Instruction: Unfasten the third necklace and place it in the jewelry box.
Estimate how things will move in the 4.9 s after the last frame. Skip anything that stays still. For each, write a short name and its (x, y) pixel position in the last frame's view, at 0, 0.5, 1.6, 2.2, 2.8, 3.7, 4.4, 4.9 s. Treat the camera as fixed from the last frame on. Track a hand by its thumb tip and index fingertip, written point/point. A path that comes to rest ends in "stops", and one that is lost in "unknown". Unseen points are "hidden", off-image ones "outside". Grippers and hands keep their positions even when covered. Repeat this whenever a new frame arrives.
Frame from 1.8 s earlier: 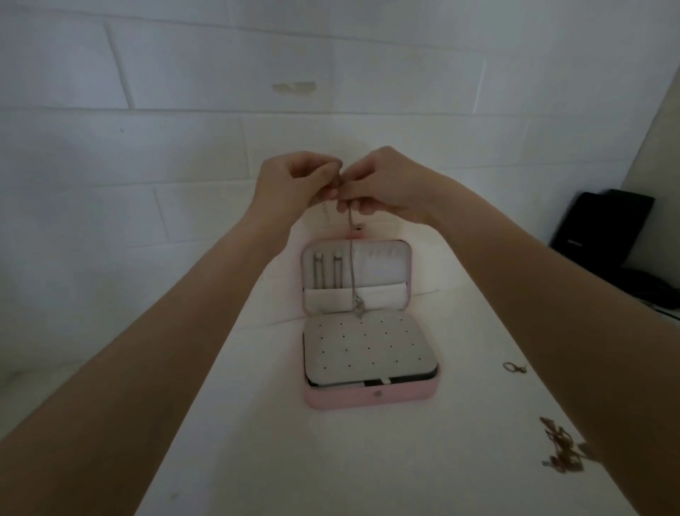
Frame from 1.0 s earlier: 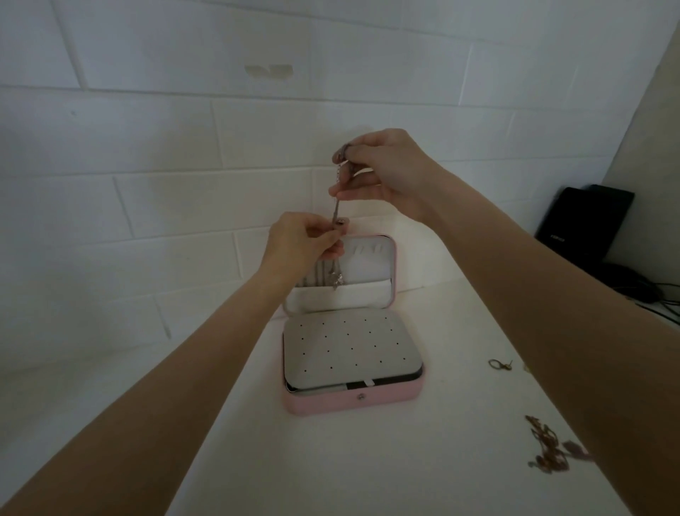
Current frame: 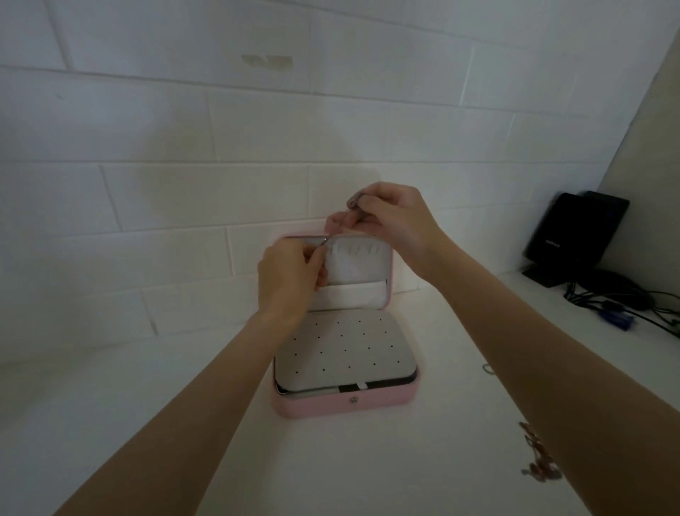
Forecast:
thin chain necklace with small pendant: (331, 236) (344, 239) (334, 238) (340, 248) (335, 263) (328, 261) (333, 264) (336, 270)
left hand: (321, 245)/(327, 265) (329, 242)/(333, 271) (324, 234)/(320, 261) (326, 246)/(314, 274) (338, 270)/(340, 262) (320, 244)/(308, 257) (322, 271)/(315, 280) (322, 298)/(322, 295)
right hand: (360, 206)/(350, 207) (378, 222)/(369, 224) (340, 233)/(352, 234) (353, 234)/(367, 249) (333, 273)/(356, 280) (335, 234)/(343, 251) (345, 283)/(354, 286) (366, 268)/(370, 274)

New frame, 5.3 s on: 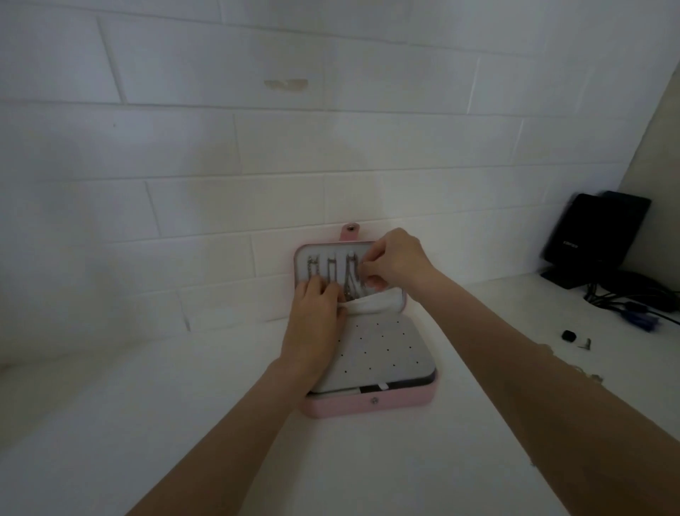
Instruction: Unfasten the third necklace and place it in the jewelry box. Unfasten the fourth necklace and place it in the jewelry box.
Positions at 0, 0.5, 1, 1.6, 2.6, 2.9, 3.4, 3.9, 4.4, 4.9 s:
gold chain necklace with rectangular pendant: (592, 459) (592, 459) (592, 459) (592, 459) (554, 414) (553, 402) (534, 405) (525, 396) stops
left hand: (340, 299)/(338, 290) (339, 301)/(341, 298) (332, 297)/(338, 295) (363, 322)/(361, 303) (520, 406)/(527, 408) (522, 380)/(541, 381) (549, 388)/(557, 391) (543, 391)/(556, 385) (541, 396)/(544, 384) (539, 392)/(548, 398)
right hand: (361, 274)/(361, 270) (370, 288)/(358, 287) (371, 289)/(354, 294) (472, 305)/(457, 317) (583, 416)/(589, 412) (575, 395)/(582, 390) (557, 382)/(563, 371) (556, 390)/(547, 385) (543, 393)/(542, 396) (545, 393)/(544, 395)

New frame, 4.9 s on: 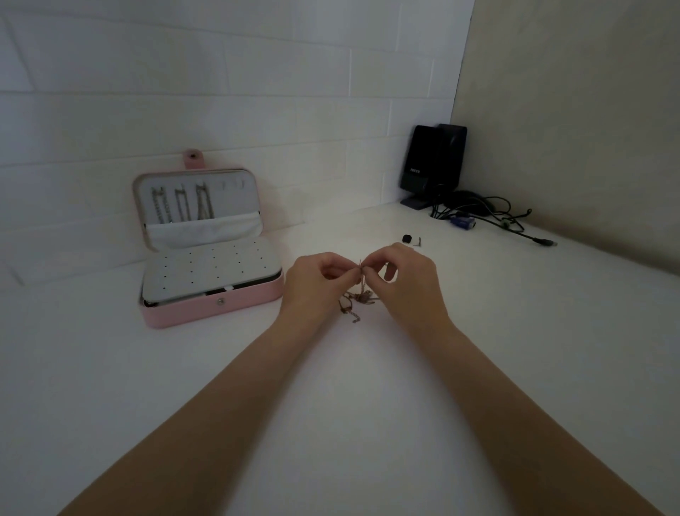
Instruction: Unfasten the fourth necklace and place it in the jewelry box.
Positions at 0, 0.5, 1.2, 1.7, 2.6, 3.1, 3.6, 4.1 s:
left hand: (359, 268)/(362, 269) (349, 257)/(354, 261) (356, 253)/(362, 256) (368, 265)/(370, 280) (361, 265)/(362, 276) (354, 258)/(361, 264) (357, 265)/(365, 270) (362, 260)/(366, 268)
right hand: (365, 268)/(363, 270) (371, 254)/(360, 256) (363, 259)/(354, 258) (369, 261)/(375, 270) (363, 257)/(364, 267) (360, 254)/(357, 261) (362, 271)/(364, 274) (363, 263)/(363, 271)

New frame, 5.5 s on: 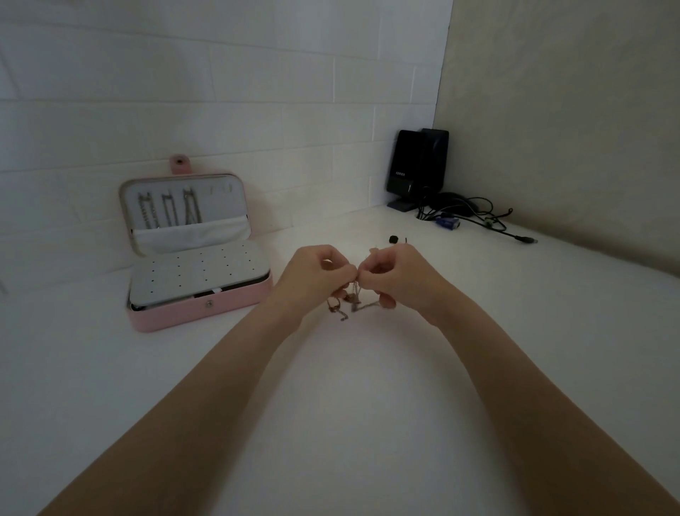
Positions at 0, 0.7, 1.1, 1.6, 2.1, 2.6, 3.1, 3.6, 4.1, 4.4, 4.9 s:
gold chain necklace with rectangular pendant: (357, 294) (358, 289) (346, 284) (355, 289) (357, 293) (365, 288) (354, 285) (358, 288) (360, 272) (362, 265) (365, 273)
left hand: (351, 272)/(351, 274) (353, 267)/(347, 254) (342, 262)/(336, 252) (348, 261)/(346, 251) (352, 276)/(359, 269) (363, 262)/(365, 265) (346, 255)/(344, 255) (351, 262)/(342, 253) (350, 248)/(345, 238) (350, 246)/(350, 239) (347, 233)/(364, 252)
right hand: (356, 278)/(357, 284) (357, 266)/(355, 273) (351, 275)/(348, 272) (353, 270)/(352, 275) (354, 268)/(355, 272) (361, 257)/(366, 251) (356, 266)/(348, 259) (355, 262)/(353, 266) (365, 253)/(366, 255) (369, 229)/(369, 230) (364, 231)/(366, 232)

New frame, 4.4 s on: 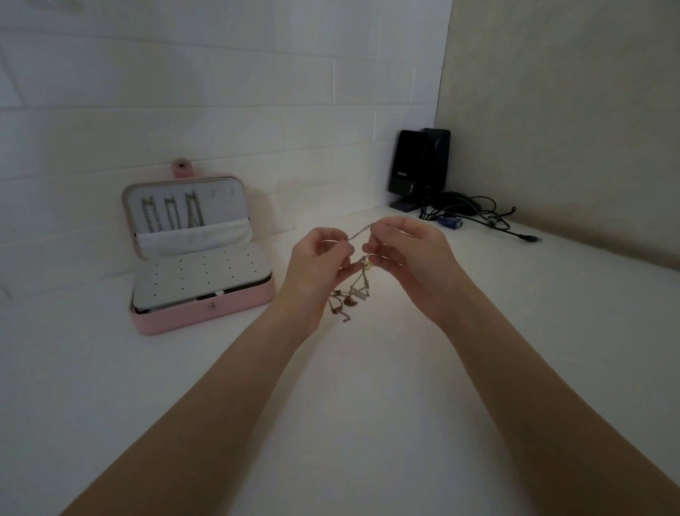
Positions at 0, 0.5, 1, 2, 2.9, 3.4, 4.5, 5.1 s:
gold chain necklace with rectangular pendant: (363, 266) (366, 274) (361, 269) (371, 261) (358, 276) (359, 286) (358, 271) (373, 269)
left hand: (352, 247)/(351, 240) (348, 234)/(366, 252) (330, 230)/(351, 247) (364, 268)/(368, 274) (352, 260)/(358, 264) (362, 271)/(357, 269) (339, 255)/(345, 249) (371, 265)/(373, 262)
right hand: (370, 229)/(370, 230) (365, 232)/(367, 232) (361, 237)/(359, 236) (384, 237)/(376, 217) (355, 257)/(356, 257) (355, 276)/(362, 277) (360, 257)/(361, 263) (374, 244)/(371, 249)

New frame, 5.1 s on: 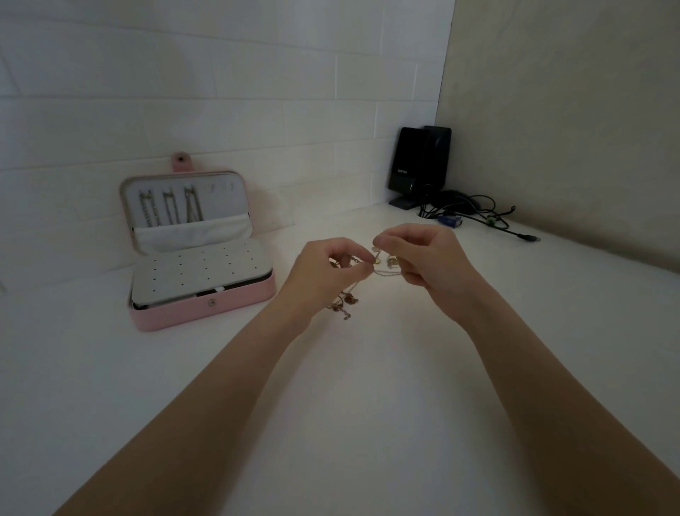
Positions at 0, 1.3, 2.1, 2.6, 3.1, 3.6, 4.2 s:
gold chain necklace with rectangular pendant: (375, 267) (369, 269) (363, 275) (363, 280) (364, 278) (361, 278) (372, 277)
left hand: (373, 264)/(376, 261) (374, 254)/(375, 255) (359, 261)/(364, 261) (362, 264)/(354, 249) (357, 254)/(348, 245) (342, 243)/(334, 245) (368, 260)/(374, 256)
right hand: (377, 242)/(374, 247) (381, 249)/(365, 235) (364, 259)/(363, 266) (361, 274)/(359, 276) (364, 267)/(365, 264) (367, 261)/(367, 262) (385, 247)/(384, 250)

